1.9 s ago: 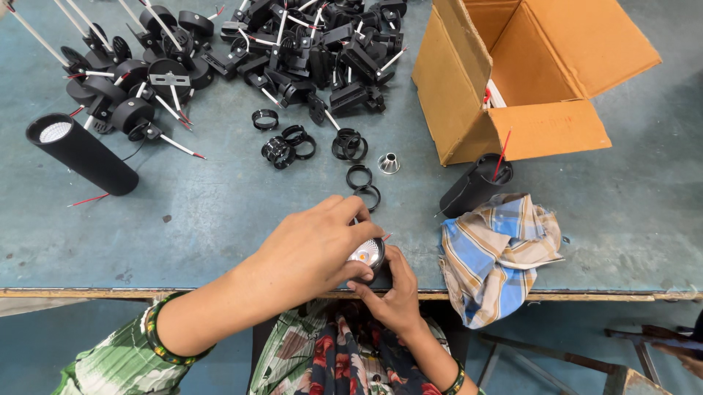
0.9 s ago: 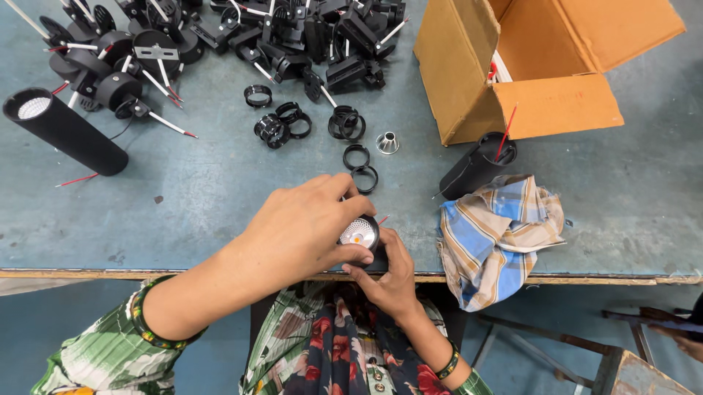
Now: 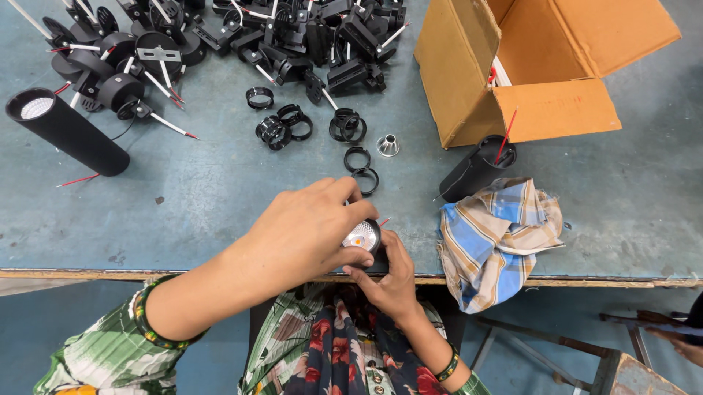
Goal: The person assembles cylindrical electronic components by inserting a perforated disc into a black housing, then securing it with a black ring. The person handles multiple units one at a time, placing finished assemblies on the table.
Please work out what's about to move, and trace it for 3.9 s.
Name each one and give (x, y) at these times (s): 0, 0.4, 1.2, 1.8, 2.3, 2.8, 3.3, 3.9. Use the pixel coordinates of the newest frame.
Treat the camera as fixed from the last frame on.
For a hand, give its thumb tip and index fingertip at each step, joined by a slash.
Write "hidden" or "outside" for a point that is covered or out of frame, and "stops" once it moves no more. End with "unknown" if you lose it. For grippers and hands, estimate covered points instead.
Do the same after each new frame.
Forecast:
black cylindrical lamp housing with reflector: (366, 246) (363, 248) (357, 249) (359, 251) (352, 253) (357, 254) (366, 252) (369, 250)
left hand: (366, 264)/(366, 217) (364, 263)/(364, 216) (359, 263)/(365, 217) (358, 264)/(368, 220) (346, 270)/(368, 225) (351, 278)/(367, 227) (365, 274)/(354, 228) (371, 269)/(353, 222)

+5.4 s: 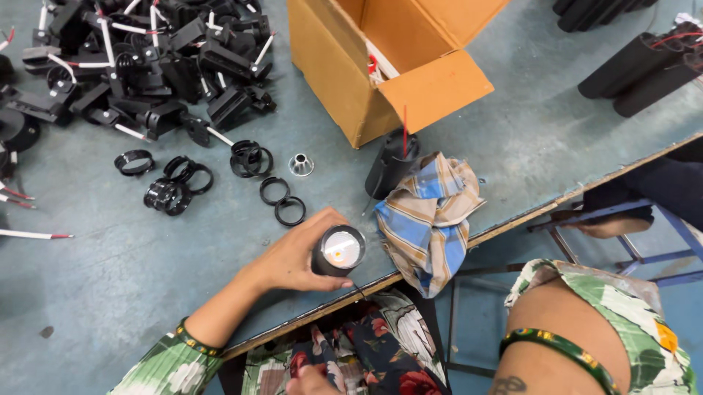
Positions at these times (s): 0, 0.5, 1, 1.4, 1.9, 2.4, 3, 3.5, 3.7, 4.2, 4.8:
black cylindrical lamp housing with reflector: (335, 252) (333, 267) (350, 257) (358, 262) (357, 264) (364, 262) (365, 261) (360, 265) (360, 263) (363, 259) (365, 259)
black retaining ring: (342, 249) (336, 266) (347, 254) (356, 259) (355, 260) (364, 257) (371, 253) (367, 258) (367, 255) (369, 252) (368, 248)
left hand: (346, 286)/(347, 232) (346, 298)/(347, 246) (362, 289)/(357, 232) (368, 292)/(363, 238) (366, 295)/(360, 239) (377, 291)/(366, 236) (378, 308)/(364, 233) (374, 308)/(360, 235) (374, 306)/(361, 234) (376, 303)/(363, 232) (378, 300)/(361, 229)

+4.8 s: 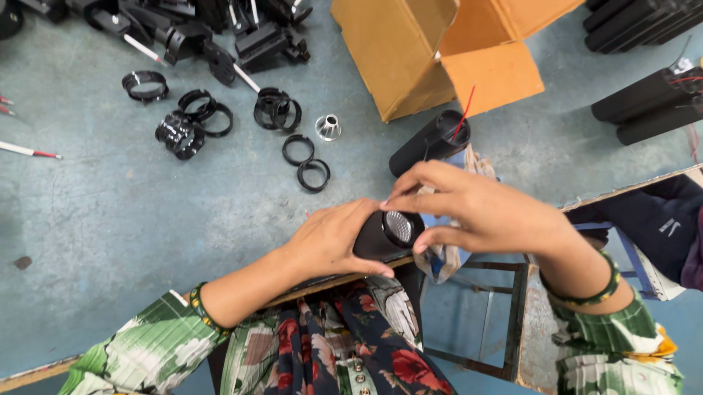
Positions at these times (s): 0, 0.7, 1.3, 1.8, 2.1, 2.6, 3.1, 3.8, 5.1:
black cylindrical lamp housing with reflector: (381, 237) (380, 236) (377, 242) (372, 250) (371, 245) (374, 246) (376, 242) (376, 244) (350, 224)
black retaining ring: (402, 227) (400, 228) (396, 239) (395, 248) (393, 243) (396, 244) (397, 241) (396, 240) (353, 220)
left hand: (389, 279)/(382, 207) (389, 278)/(381, 210) (384, 281)/(379, 217) (383, 282)/(381, 222) (382, 280)/(379, 218) (381, 280)/(378, 220) (382, 280)/(379, 216) (383, 279)/(382, 216) (343, 221)/(349, 196)
right hand: (417, 255)/(385, 207) (415, 253)/(386, 211) (410, 266)/(383, 225) (406, 276)/(380, 230) (405, 271)/(380, 227) (408, 274)/(383, 226) (410, 272)/(381, 223) (406, 273)/(381, 222) (335, 253)/(377, 224)

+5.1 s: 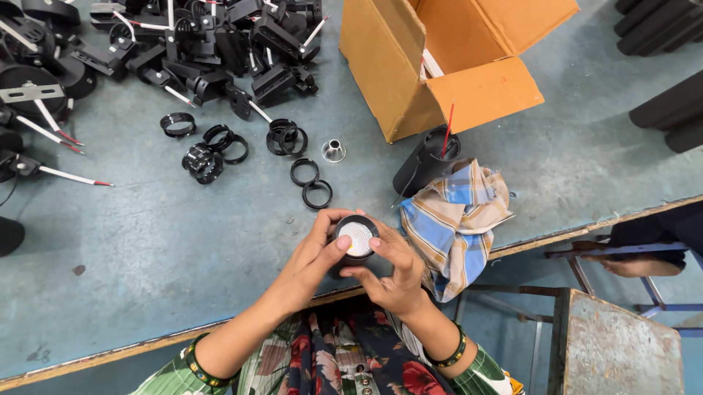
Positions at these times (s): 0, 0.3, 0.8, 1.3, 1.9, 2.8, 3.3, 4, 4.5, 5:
black cylindrical lamp housing with reflector: (354, 241) (344, 251) (315, 257) (322, 259) (332, 260) (363, 263) (369, 264) (365, 260) (368, 267) (332, 258)
black retaining ring: (356, 238) (343, 250) (305, 252) (307, 256) (327, 264) (344, 260) (348, 260) (349, 255) (350, 260) (321, 260)
left hand: (344, 238)/(355, 215) (350, 276)/(348, 205) (315, 281)/(311, 231) (322, 273)/(318, 233) (314, 296)/(339, 245) (335, 290)/(352, 259) (336, 292)/(355, 266) (333, 273)/(348, 246) (343, 271)/(349, 255) (329, 308)/(322, 230)
right hand: (342, 270)/(376, 241) (341, 278)/(379, 222) (306, 281)/(317, 231) (313, 278)/(320, 233) (320, 284)/(324, 236) (337, 280)/(336, 241) (343, 282)/(343, 244) (339, 276)/(343, 260) (342, 278)/(343, 240) (322, 271)/(332, 229)

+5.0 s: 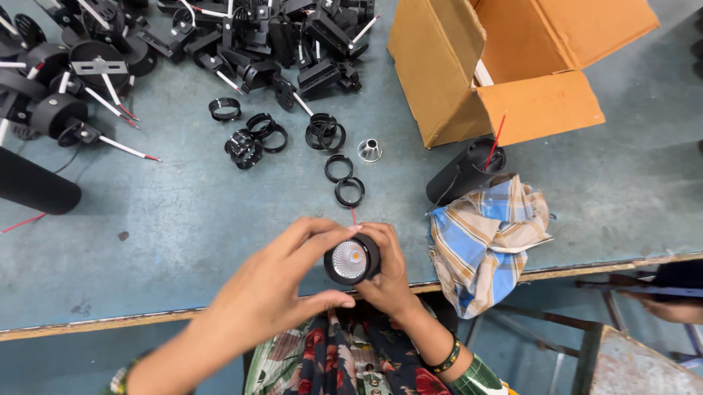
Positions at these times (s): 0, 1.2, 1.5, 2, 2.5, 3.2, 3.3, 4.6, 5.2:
black cylindrical lamp housing with reflector: (356, 258) (349, 267) (352, 266) (350, 266) (348, 268) (351, 268) (353, 265) (381, 248) (383, 255)
black retaining ring: (348, 260) (336, 271) (342, 271) (342, 270) (340, 274) (344, 272) (349, 269) (392, 245) (405, 246)
left hand: (350, 309)/(353, 231) (351, 306)/(340, 249) (355, 307)/(343, 250) (349, 301)/(343, 249) (346, 304)/(347, 251) (354, 305)/(347, 251) (361, 302)/(353, 243) (394, 269)/(384, 217) (397, 278)/(388, 228)
right hand: (344, 269)/(360, 229) (337, 275)/(349, 234) (337, 273)/(353, 233) (338, 275)/(351, 234) (342, 274)/(352, 235) (340, 277)/(352, 235) (341, 282)/(354, 233) (398, 272)/(383, 220) (415, 272)/(396, 223)

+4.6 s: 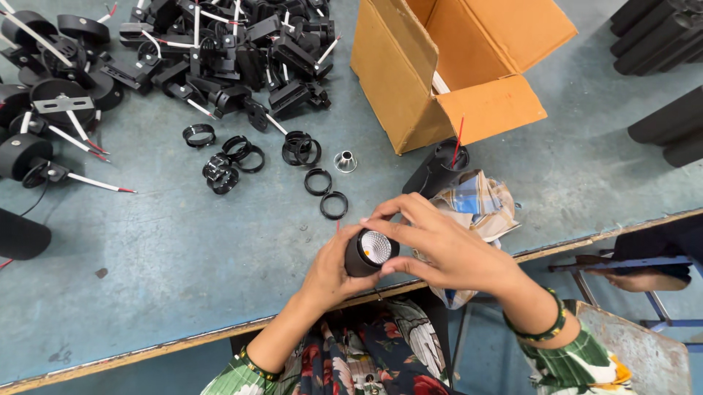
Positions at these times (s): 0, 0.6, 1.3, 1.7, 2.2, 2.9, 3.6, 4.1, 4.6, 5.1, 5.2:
black cylindrical lamp housing with reflector: (366, 253) (369, 260) (376, 262) (376, 265) (372, 265) (379, 257) (392, 252) (391, 252) (397, 254) stops
black retaining ring: (377, 247) (389, 246) (391, 256) (391, 261) (386, 260) (395, 248) (417, 239) (415, 239) (422, 241) stops
left hand: (381, 273)/(365, 224) (385, 280)/(371, 233) (385, 283)/(376, 234) (384, 286)/(376, 237) (384, 283)/(374, 239) (391, 277)/(378, 231) (398, 272)/(388, 228) stops
right hand: (386, 271)/(366, 224) (402, 269)/(378, 226) (405, 283)/(380, 241) (401, 289)/(380, 245) (395, 292)/(373, 244) (408, 279)/(387, 232) (429, 267)/(410, 223) (429, 266)/(410, 222) (436, 266)/(405, 226) stops

